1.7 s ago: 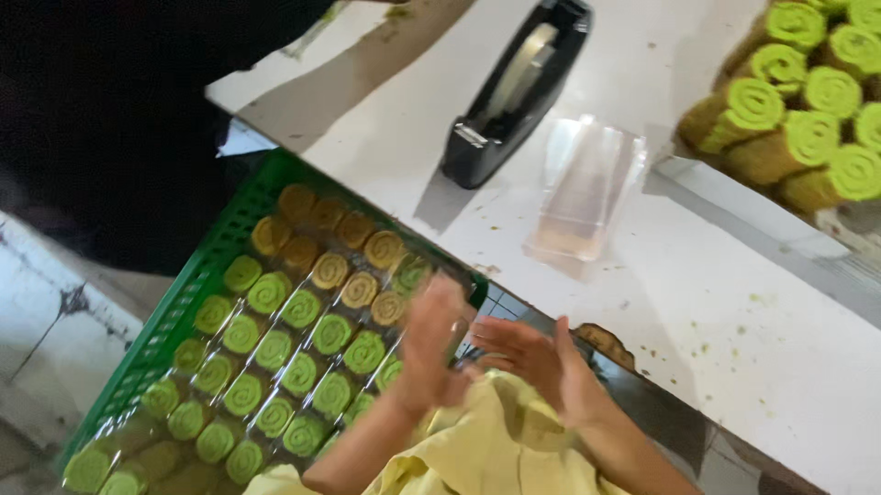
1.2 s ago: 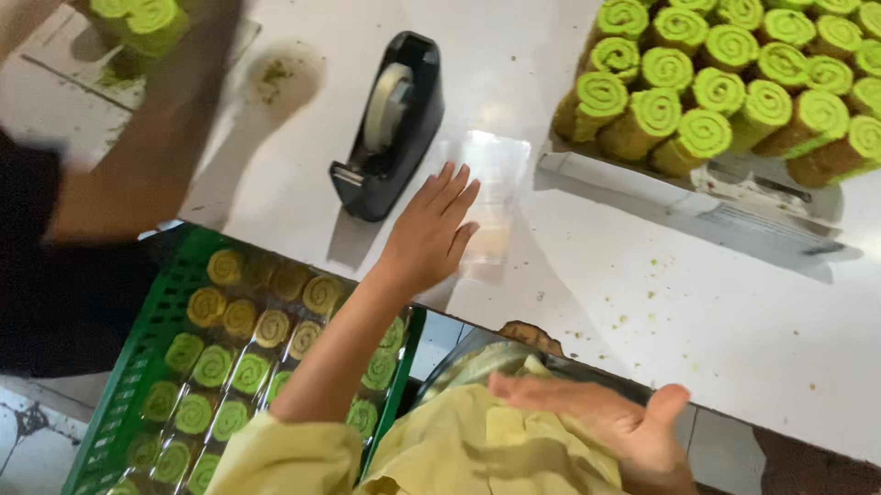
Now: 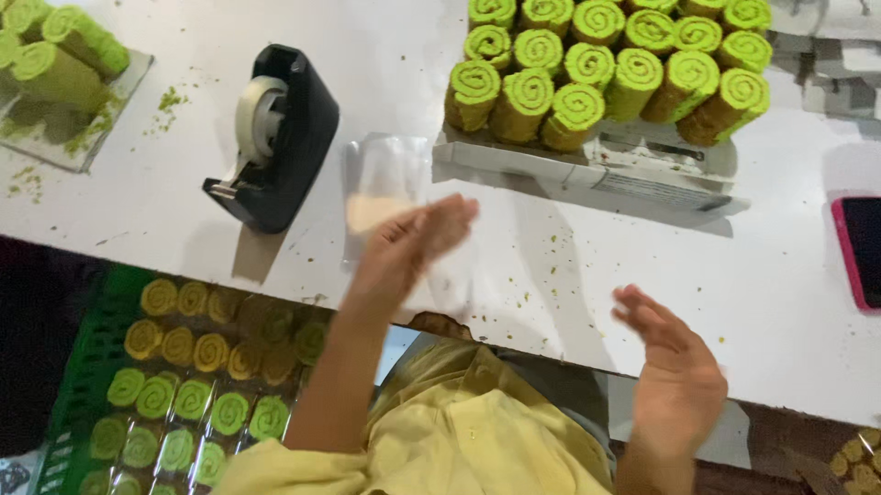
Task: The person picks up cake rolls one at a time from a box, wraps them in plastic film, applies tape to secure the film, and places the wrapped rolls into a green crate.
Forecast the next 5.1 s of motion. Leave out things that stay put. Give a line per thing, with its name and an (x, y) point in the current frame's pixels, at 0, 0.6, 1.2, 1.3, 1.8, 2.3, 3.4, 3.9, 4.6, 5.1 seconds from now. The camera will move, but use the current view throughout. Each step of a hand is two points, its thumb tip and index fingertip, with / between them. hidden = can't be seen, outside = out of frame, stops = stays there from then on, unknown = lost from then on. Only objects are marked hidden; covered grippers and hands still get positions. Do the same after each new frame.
green spiral cake slice: (577, 107) (577, 107) (585, 104) (584, 108) (603, 102) (513, 231) (511, 265) (510, 270) (511, 271) (511, 282)
clear plastic film sheet: (440, 261) (520, 269) (482, 225) (483, 225) (481, 225) (495, 246) (515, 261) (536, 253) (508, 257) (510, 280)
left hand: (433, 213)/(462, 206) (495, 242)/(534, 235) (452, 208)/(494, 194) (453, 208)/(494, 197) (454, 206)/(496, 191) (468, 222)/(513, 210) (513, 256)/(517, 241) (515, 255)/(513, 245) (517, 271)/(522, 252) (513, 272)/(517, 251)
right hand: (701, 359)/(641, 317) (510, 311)/(502, 279) (596, 140)/(577, 75) (594, 138)/(571, 82) (586, 149)/(611, 77) (503, 275)/(523, 194) (532, 263)/(552, 246) (566, 252)/(565, 273) (503, 302)/(532, 296) (523, 290)/(533, 265)

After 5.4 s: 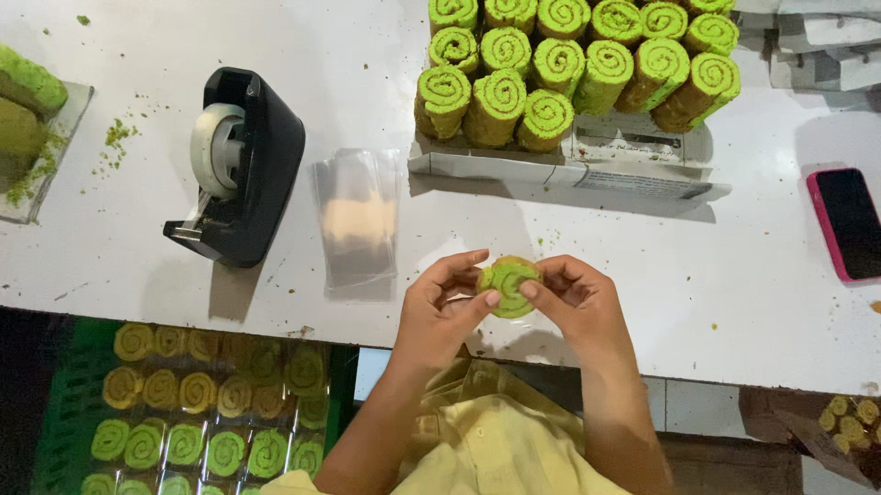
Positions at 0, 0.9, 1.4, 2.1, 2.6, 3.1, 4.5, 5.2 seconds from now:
green spiral cake slice: (511, 286) (499, 278) (498, 279) (483, 281) (403, 277) (383, 267) (410, 259) (417, 262)
clear plastic film sheet: (511, 286) (499, 278) (498, 279) (483, 281) (403, 277) (383, 267) (410, 259) (417, 262)
left hand: (495, 293)/(484, 256) (488, 287)/(462, 244) (486, 284)/(456, 240) (469, 285)/(438, 237) (391, 290)/(346, 243) (158, 210)/(156, 212) (184, 249)/(187, 263) (242, 271)/(249, 271)
right hand: (522, 284)/(524, 277) (496, 281)/(509, 272) (500, 282)/(510, 272) (484, 288)/(496, 269) (402, 288)/(410, 272) (377, 280)/(390, 260) (415, 271)/(418, 249) (422, 275)/(425, 249)

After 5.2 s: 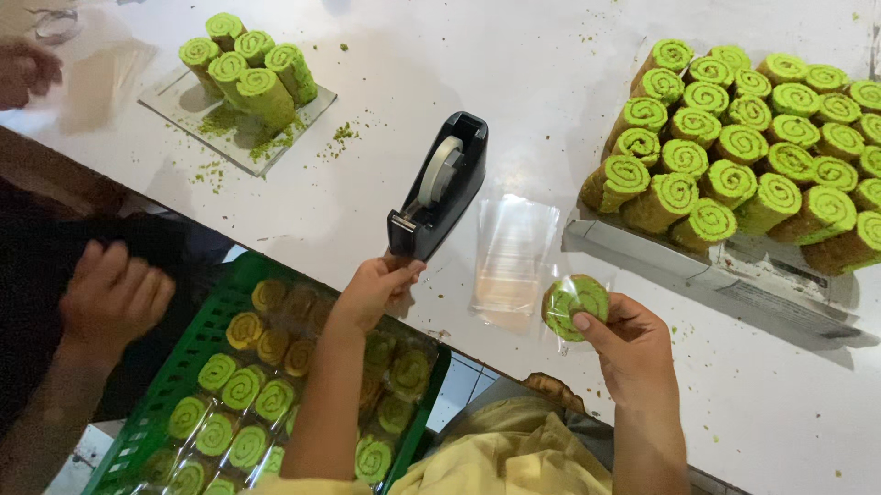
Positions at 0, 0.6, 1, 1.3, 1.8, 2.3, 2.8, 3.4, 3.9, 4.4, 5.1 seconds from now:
green spiral cake slice: (575, 307) (576, 315) (596, 320) (600, 321) (623, 332) (653, 347) (655, 351) (665, 367) (668, 367) (678, 365) (868, 409)
clear plastic film sheet: (575, 307) (576, 315) (596, 320) (600, 321) (623, 332) (653, 347) (655, 351) (665, 367) (668, 367) (678, 365) (868, 409)
left hand: (419, 266)/(420, 268) (519, 328)/(530, 315) (567, 335)/(582, 322) (577, 340)/(577, 295) (614, 345)/(634, 296) (662, 378)/(685, 325) (686, 377)/(682, 311) (689, 371)/(663, 309) (693, 367)/(660, 333) (687, 365)/(664, 363) (542, 302)/(540, 291)
right hand: (579, 319)/(585, 298) (572, 327)/(588, 313) (591, 330)/(610, 317) (600, 334)/(619, 321) (621, 347)/(639, 333) (652, 353)/(668, 342) (675, 366)/(691, 356) (673, 392)/(695, 374) (682, 391)/(702, 373) (700, 386)/(708, 376) outside

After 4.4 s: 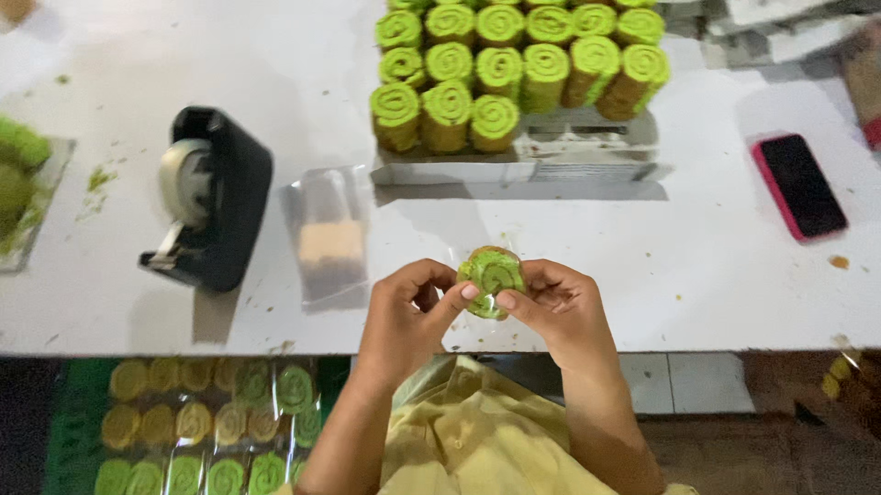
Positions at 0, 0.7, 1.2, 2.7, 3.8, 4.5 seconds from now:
green spiral cake slice: (490, 281) (666, 241) stops
green spiral cake slice: (494, 117) (494, 117) (494, 117) (496, 118) (437, 247) (440, 264)
clear plastic film sheet: (490, 281) (666, 241) stops
clear plastic film sheet: (330, 237) (330, 237) (329, 237) (398, 280) (428, 273) (436, 275)
left hand: (472, 285)/(459, 290) (352, 276)/(349, 266) (328, 261)/(319, 222) (387, 262)/(420, 235) (404, 260)/(433, 232) (405, 263)/(437, 248)
right hand: (494, 298)/(503, 284) (703, 248)/(734, 241) (698, 262)/(712, 254) (488, 144)/(514, 95) (412, 275)/(457, 207) (436, 276)/(450, 239)

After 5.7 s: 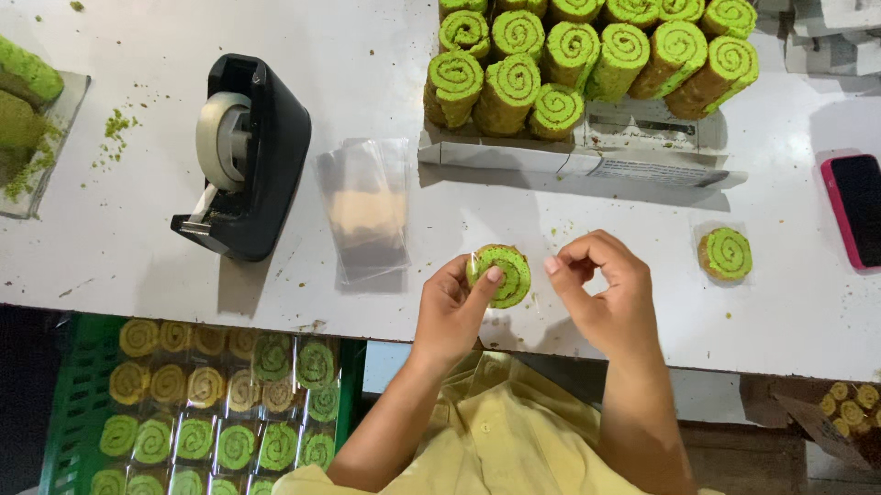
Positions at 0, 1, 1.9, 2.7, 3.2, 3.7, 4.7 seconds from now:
green spiral cake slice: (498, 275) (494, 282) (506, 272) (469, 267) (370, 288) (381, 282) (410, 281)
clear plastic film sheet: (512, 272) (496, 282) (506, 272) (469, 267) (371, 292) (382, 287) (410, 281)
left hand: (495, 268)/(502, 260) (506, 279)/(504, 264) (494, 281)/(476, 240) (452, 285)/(413, 225) (199, 213)/(199, 212) (194, 225)/(198, 222) (210, 237)/(216, 247)
right hand: (545, 259)/(555, 273) (515, 318)/(511, 287) (517, 288)/(522, 273) (478, 280)/(486, 264) (375, 304)/(387, 281) (394, 295)/(400, 277) (422, 298)/(430, 274)

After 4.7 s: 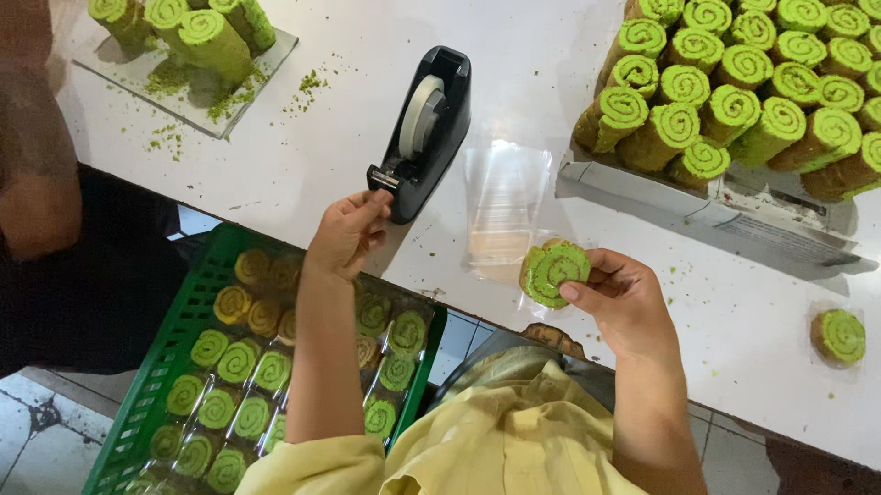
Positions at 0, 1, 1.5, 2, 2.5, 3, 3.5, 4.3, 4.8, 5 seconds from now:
green spiral cake slice: (555, 272) (604, 283) (647, 301) (714, 320) (854, 338) outside stops
green spiral cake slice: (705, 159) (705, 159) (705, 159) (705, 159) (705, 159) (705, 159) (705, 159) (727, 156) (628, 262) (625, 265)
clear plastic film sheet: (555, 272) (605, 283) (650, 301) (718, 320) (857, 338) outside stops
clear plastic film sheet: hidden hidden hidden (514, 195) (514, 195) (503, 201) (550, 224) (578, 275) (597, 284) (596, 286)
left hand: (385, 190)/(384, 200) (591, 294)/(584, 219) (637, 312)/(604, 224) (637, 297)/(602, 223) (548, 236)/(536, 205) (510, 210)/(513, 172) (562, 215)/(572, 193) (563, 249)/(596, 236) (584, 261)/(611, 244) (580, 253)/(606, 239)
right hand: (560, 291)/(572, 272) (593, 307)/(608, 286) (634, 327)/(653, 311) (716, 346)/(720, 318) (874, 348)/(878, 338) (866, 336)/(877, 333) (750, 210)/(786, 182) (709, 165)/(768, 147) (614, 282)/(688, 246) (609, 285)/(695, 240)

